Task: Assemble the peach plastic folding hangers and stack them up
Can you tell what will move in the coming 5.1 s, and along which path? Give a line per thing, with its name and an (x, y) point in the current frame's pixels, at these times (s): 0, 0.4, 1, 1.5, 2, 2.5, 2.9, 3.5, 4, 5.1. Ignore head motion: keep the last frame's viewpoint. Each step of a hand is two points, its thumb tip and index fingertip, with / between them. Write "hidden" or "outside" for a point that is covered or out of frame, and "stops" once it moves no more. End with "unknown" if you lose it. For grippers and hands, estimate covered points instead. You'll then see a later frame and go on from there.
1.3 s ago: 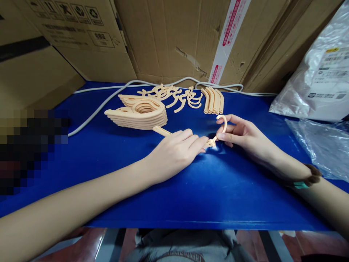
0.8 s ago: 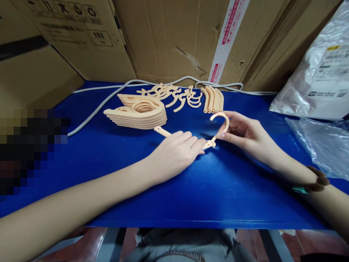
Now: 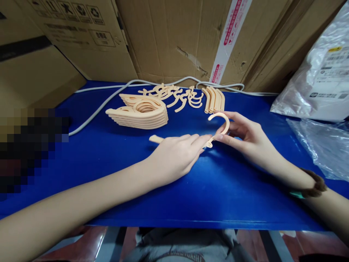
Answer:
peach plastic hanger hook: (226, 122) (217, 122) (204, 119) (200, 118) (198, 118) (202, 120) (205, 122) (204, 122) (204, 122) (208, 124)
peach curved hanger arm: (162, 141) (191, 157) (180, 157) (178, 155) (177, 155) (177, 154) (177, 155) (175, 162) (175, 162) (179, 160)
peach curved hanger arm: (222, 98) (222, 98) (243, 133) (218, 151) (216, 152) (217, 145) (216, 145) (210, 148) (211, 150) (209, 151)
left hand: (202, 149)/(208, 140) (210, 146)/(209, 149) (202, 139)/(204, 139) (202, 136)/(202, 135) (202, 134)/(201, 134) (201, 133)/(204, 134) (202, 136)/(205, 139) (202, 141)/(203, 141) (202, 141)/(201, 141) (203, 144)/(204, 144)
right hand: (218, 136)/(213, 115) (224, 119)/(221, 107) (231, 126)/(248, 128) (224, 147)/(228, 150) (215, 154)/(219, 155) (218, 150)/(215, 147) (216, 149)/(214, 145) (216, 153)/(204, 142) (215, 155)/(202, 146) (213, 155)/(202, 151)

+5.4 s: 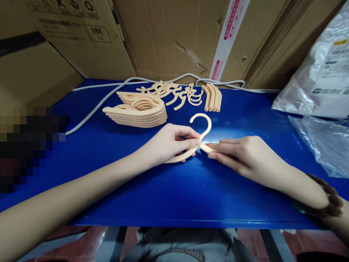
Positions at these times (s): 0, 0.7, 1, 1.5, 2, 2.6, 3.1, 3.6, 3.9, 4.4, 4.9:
peach plastic hanger hook: (209, 122) (215, 130) (213, 129) (209, 127) (208, 130) (214, 121) (202, 132) (215, 130) stops
peach curved hanger arm: (179, 158) (153, 141) (152, 140) (154, 139) (166, 136) (170, 129) (179, 134) (216, 153) (217, 149) (217, 148) (206, 147)
peach curved hanger arm: (209, 149) (221, 142) (221, 137) (213, 128) (213, 128) (221, 123) (208, 126) (215, 121) (215, 122) (215, 126) (214, 126)
left hand: (203, 143)/(204, 144) (203, 157)/(194, 150) (203, 155)/(192, 150) (206, 157)/(194, 152) (211, 168)/(202, 159) (206, 154)/(202, 152) (210, 165)/(205, 161) (206, 154)/(201, 150) (200, 149)/(202, 145) (201, 148)/(202, 145) (190, 133)/(190, 116)
right hand: (213, 154)/(203, 150) (212, 154)/(217, 135) (221, 137)/(221, 123) (213, 148)/(206, 137) (212, 147)/(213, 146) (215, 139)/(219, 140) (214, 145)/(214, 148) (228, 132)/(223, 133) (229, 131)/(224, 132) (229, 130)/(226, 132) (212, 148)/(211, 142)

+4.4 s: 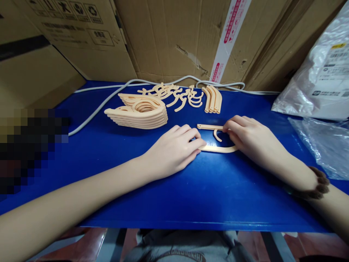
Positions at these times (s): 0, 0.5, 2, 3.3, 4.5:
peach plastic hanger hook: (216, 133) (216, 132) (223, 129) stops
peach curved hanger arm: (218, 149) (207, 148) stops
peach curved hanger arm: (216, 127) (215, 127) (229, 121) stops
small peach hanger extension piece: (183, 104) (183, 104) (184, 109) hidden (191, 133)
left hand: (201, 149)/(203, 146) (191, 135)/(191, 118) (191, 135)/(190, 121) (183, 138)/(201, 116) (196, 133)/(185, 141)
right hand: (229, 132)/(226, 133) (213, 149)/(212, 143) (212, 151)/(210, 146) (214, 148)/(209, 143) (212, 150)/(202, 142)

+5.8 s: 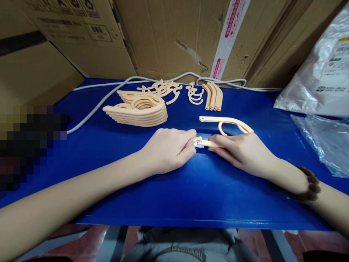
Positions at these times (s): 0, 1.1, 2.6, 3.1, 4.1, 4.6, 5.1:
left hand: (194, 142)/(187, 148) (199, 151)/(185, 147) (199, 147)/(187, 144) stops

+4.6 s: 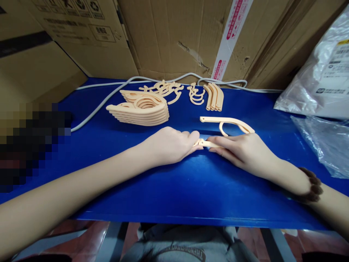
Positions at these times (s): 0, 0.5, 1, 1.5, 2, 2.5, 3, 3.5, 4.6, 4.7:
peach curved hanger arm: (210, 144) (211, 144) (213, 144) (211, 145) (213, 145) (212, 146) (210, 148) (210, 149) stops
peach curved hanger arm: (228, 120) (227, 121) (226, 123) (230, 118) (225, 123) (226, 122) (227, 121) (226, 119) (222, 116) (221, 116)
small peach hanger extension piece: (196, 143) (197, 144) (198, 146) (197, 143) (198, 145) (197, 145) (195, 147) (194, 149) (196, 152) (196, 153)
left hand: (200, 147)/(187, 143) (201, 146)/(188, 143) (200, 143)/(187, 143) (203, 147)/(189, 144) (203, 147)/(186, 144) (200, 147)/(188, 145) (199, 147)/(186, 147) (199, 150)/(186, 149) (195, 154)/(188, 153) (195, 154)/(188, 153)

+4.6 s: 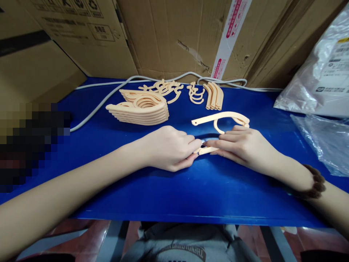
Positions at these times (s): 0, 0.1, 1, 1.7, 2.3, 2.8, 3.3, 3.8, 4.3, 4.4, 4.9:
peach plastic hanger hook: (216, 124) (215, 124) (216, 116) (215, 122) (221, 118) (222, 115) (221, 116) (217, 120) (208, 131) (207, 132) (208, 134)
peach curved hanger arm: (210, 150) (210, 151) (214, 139) (217, 151) (218, 146) (215, 147) (213, 147) (214, 147) (210, 150) (209, 152) (208, 154)
peach curved hanger arm: (221, 115) (221, 115) (220, 109) (219, 116) (223, 113) (228, 112) (226, 112) (220, 115) (212, 125) (211, 127) (211, 129)
small peach hanger extension piece: (196, 151) (196, 152) (193, 143) (169, 125) (210, 128) (208, 132) (210, 137) (212, 142) (204, 142) (203, 142) (201, 141)
left hand: (195, 152)/(188, 152) (195, 153)/(188, 152) (195, 143)/(187, 143) (193, 153)/(188, 152) (192, 137)/(201, 135) (198, 137)/(193, 137) (195, 139)/(191, 141) (200, 146)/(195, 139) (199, 139)/(197, 134) (199, 139)/(197, 134) (200, 137)/(198, 132)
right hand: (214, 151)/(205, 143) (215, 152)/(204, 143) (230, 134)/(225, 133) (226, 128)/(219, 123) (232, 125)/(224, 121) (229, 126)/(223, 121) (226, 127)/(222, 122) (224, 130)/(218, 125) (217, 141)/(215, 140) (215, 142)/(214, 142) (213, 145)/(214, 146)

